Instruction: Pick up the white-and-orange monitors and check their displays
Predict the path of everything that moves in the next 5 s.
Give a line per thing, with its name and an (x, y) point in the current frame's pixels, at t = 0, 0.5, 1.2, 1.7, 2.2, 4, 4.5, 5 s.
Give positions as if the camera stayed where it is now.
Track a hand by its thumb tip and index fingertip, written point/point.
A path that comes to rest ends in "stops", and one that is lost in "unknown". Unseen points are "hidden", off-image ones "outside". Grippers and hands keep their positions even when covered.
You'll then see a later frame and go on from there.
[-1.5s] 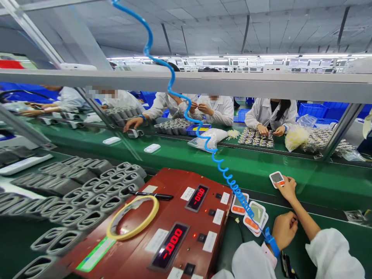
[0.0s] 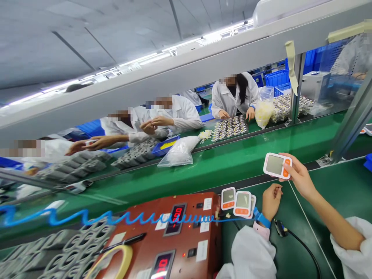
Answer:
white-and-orange monitor: (277, 166) (278, 171) (274, 174) (321, 174) outside hidden hidden hidden
white-and-orange monitor: hidden hidden (331, 136) (331, 136) (331, 136) (331, 136) (291, 147) (273, 150)
right hand: (283, 166)/(279, 153) (284, 169)/(279, 156) (280, 171)/(275, 161) (326, 176)/(327, 161) outside unknown

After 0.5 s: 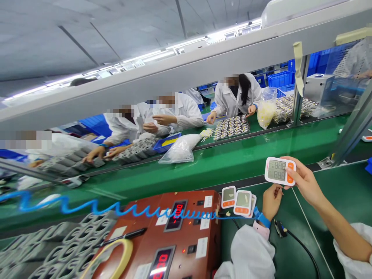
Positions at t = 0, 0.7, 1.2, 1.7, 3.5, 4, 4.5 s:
white-and-orange monitor: (280, 171) (276, 174) (322, 176) outside hidden hidden hidden
white-and-orange monitor: hidden (334, 137) (334, 137) (334, 137) (334, 137) (293, 148) (275, 151)
right hand: (286, 169)/(281, 156) (282, 171)/(277, 161) (328, 178)/(329, 163) outside unknown

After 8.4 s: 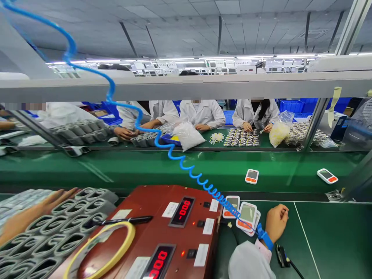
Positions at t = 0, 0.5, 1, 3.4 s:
white-and-orange monitor: (252, 177) (245, 177) (290, 183) (331, 233)

